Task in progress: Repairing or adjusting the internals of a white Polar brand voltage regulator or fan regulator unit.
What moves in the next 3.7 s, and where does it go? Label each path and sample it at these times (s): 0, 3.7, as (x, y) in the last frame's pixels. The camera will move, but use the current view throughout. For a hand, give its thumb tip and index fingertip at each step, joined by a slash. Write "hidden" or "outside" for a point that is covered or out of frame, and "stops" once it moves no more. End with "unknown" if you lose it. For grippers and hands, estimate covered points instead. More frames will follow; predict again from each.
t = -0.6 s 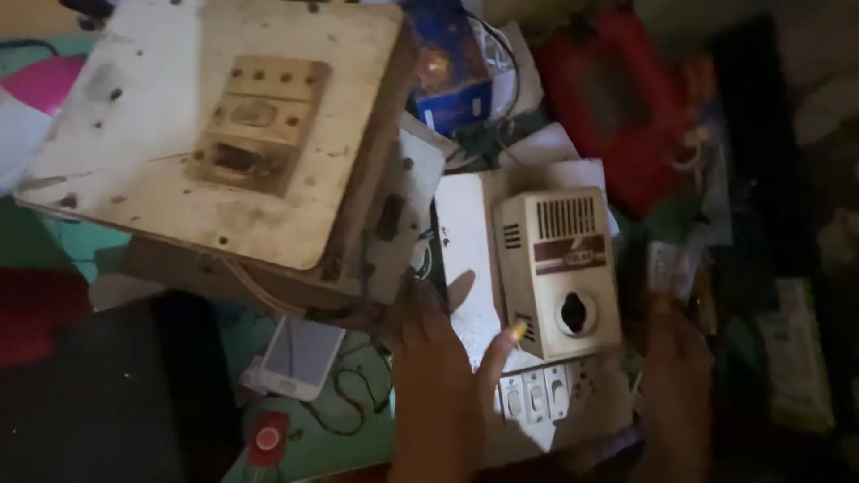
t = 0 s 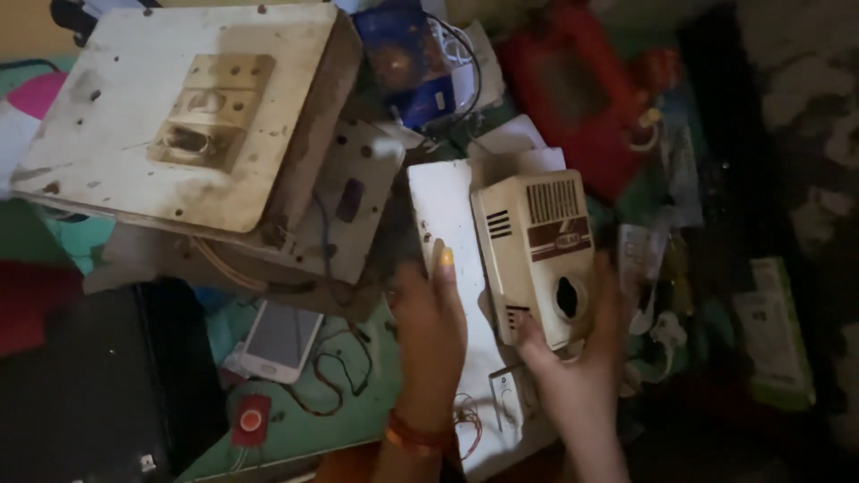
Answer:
white switchboard with Polar regulator: (517, 295) (683, 392)
left hand: (450, 260)/(437, 278) (579, 418)/(579, 408)
right hand: (522, 322)/(604, 257) (673, 405)/(652, 377)

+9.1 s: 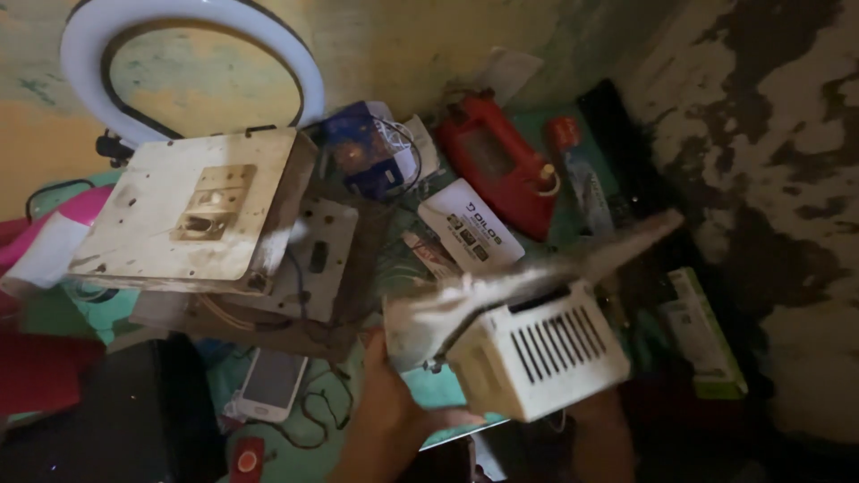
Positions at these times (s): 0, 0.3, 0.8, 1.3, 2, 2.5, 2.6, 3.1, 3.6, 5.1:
white switchboard with Polar regulator: (523, 342) (522, 306) (488, 326) (467, 321) (450, 324) (450, 324) (451, 323) (449, 322) (455, 317) (455, 317)
left hand: (478, 429)/(430, 325) (480, 424)/(395, 309) (486, 393)/(423, 308) (464, 367)/(414, 302) (446, 354)/(393, 318) (444, 355)/(412, 314) (445, 358)/(410, 324) (436, 364)/(390, 310) (344, 366)/(312, 339) (433, 341)/(429, 322)
right hand: outside/(553, 445) (558, 397)/(573, 319) (538, 325)/(546, 299) (512, 315)/(524, 301) (487, 310)/(495, 301) (489, 306)/(496, 297) (488, 305)/(496, 298) (497, 308)/(520, 297) (551, 348)/(557, 325) (606, 399)/(612, 394)

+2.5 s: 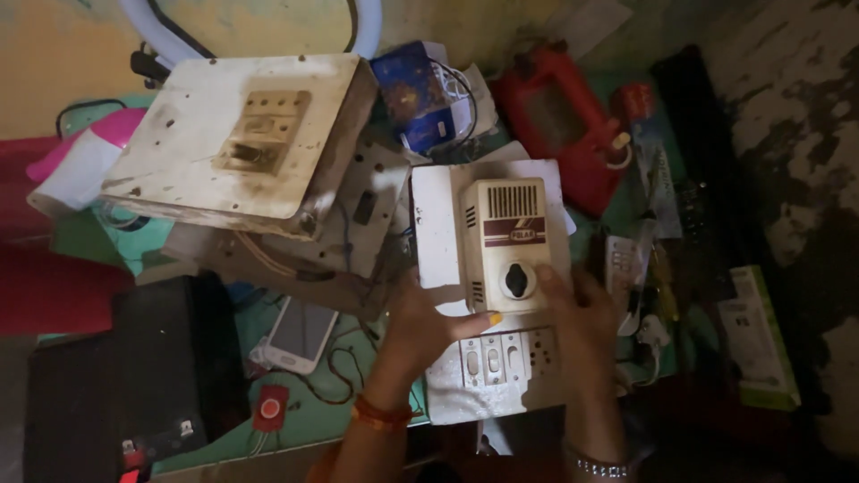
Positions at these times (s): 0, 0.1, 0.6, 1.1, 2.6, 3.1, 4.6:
round cream regulator knob: hidden hidden hidden hidden (635, 371) (562, 287) (576, 290)
left hand: (495, 317)/(458, 271) (492, 321)/(454, 281) (485, 326)/(437, 263) (393, 315)/(360, 282) (486, 301)/(484, 279) (478, 290)/(475, 264) (453, 279)/(456, 256)
right hand: (545, 271)/(549, 263) (544, 269)/(549, 264) (549, 275)/(572, 266) (611, 323)/(621, 300) (649, 384)/(655, 380) (573, 305)/(580, 301) (599, 294)/(591, 288)

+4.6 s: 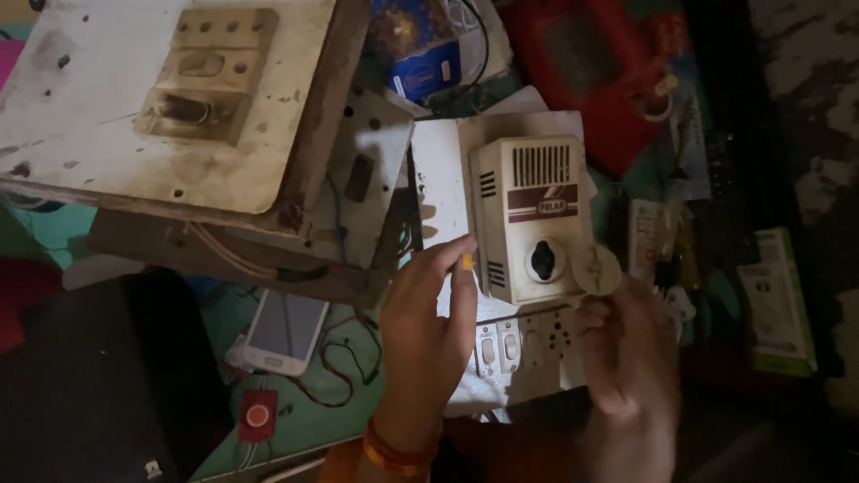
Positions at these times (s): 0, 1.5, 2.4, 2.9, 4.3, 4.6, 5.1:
round cream regulator knob: (596, 270) (630, 266) (635, 269) (608, 278) (574, 262) stops
left hand: (462, 270)/(467, 241) (526, 291)/(529, 253) (549, 258)/(541, 241) (554, 257)/(540, 228) (559, 273)/(488, 215) stops
right hand: (624, 274)/(613, 267) (645, 281)/(632, 286) (662, 268)/(640, 262) (625, 285)/(614, 268) (595, 264)/(598, 255) (596, 265)/(597, 261) (603, 270)/(592, 266)

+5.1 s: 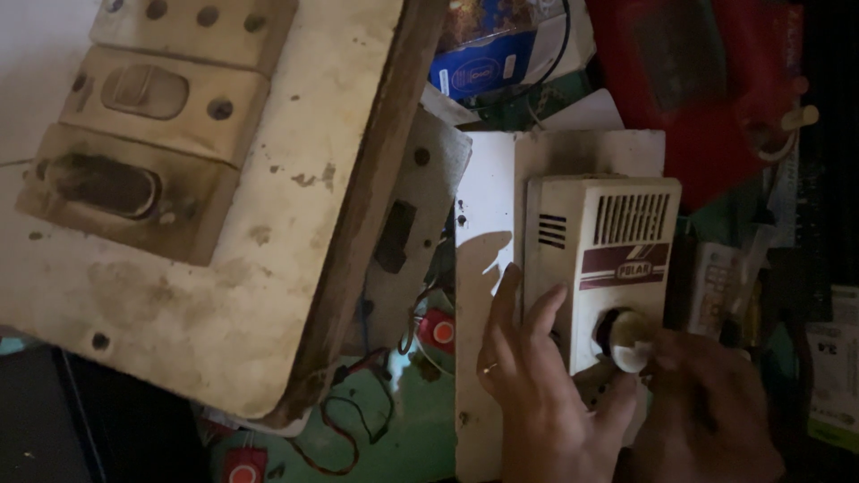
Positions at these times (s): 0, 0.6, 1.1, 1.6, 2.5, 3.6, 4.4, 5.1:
round cream regulator knob: (631, 339) (626, 339) (660, 349) (647, 345) (629, 336) (673, 349) (679, 350) (651, 340)
left hand: (626, 375)/(550, 288) (631, 375)/(550, 289) (626, 376)/(552, 286) (629, 382)/(553, 285) (628, 382)/(552, 282) (618, 370)/(556, 286) (622, 370)/(565, 289) (616, 372)/(567, 284)
right hand: (676, 361)/(662, 352) (665, 358)/(665, 347) (699, 353)/(688, 340) (682, 353)/(677, 338) (659, 358)/(659, 337) (685, 360)/(695, 334) (709, 352)/(693, 340) (670, 368)/(666, 355)

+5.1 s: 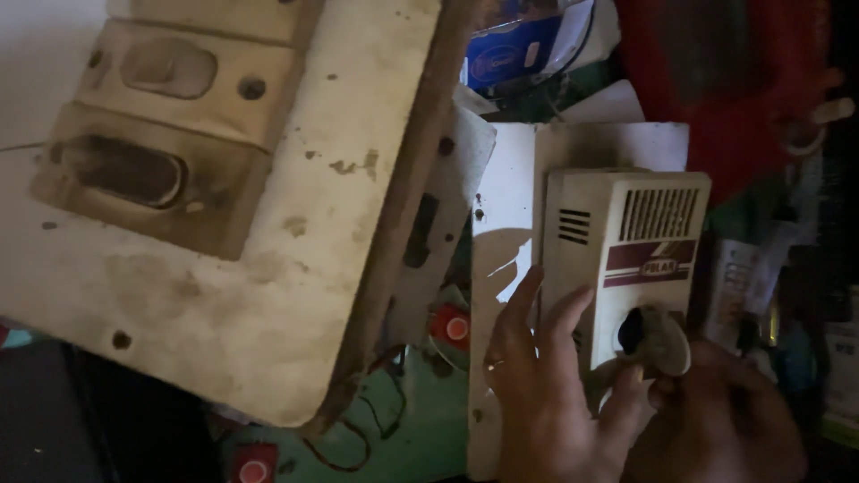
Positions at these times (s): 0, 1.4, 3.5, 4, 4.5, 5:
round cream regulator knob: (663, 341) (672, 344) hidden (652, 321) (660, 324) (721, 399)
left hand: (631, 375)/(582, 283) (625, 366)/(568, 281) (548, 354)/(528, 307) (564, 358)/(538, 310) (630, 398)/(608, 336) (673, 408)/(695, 374)
right hand: (684, 370)/(679, 356) (707, 354)/(712, 328) unknown

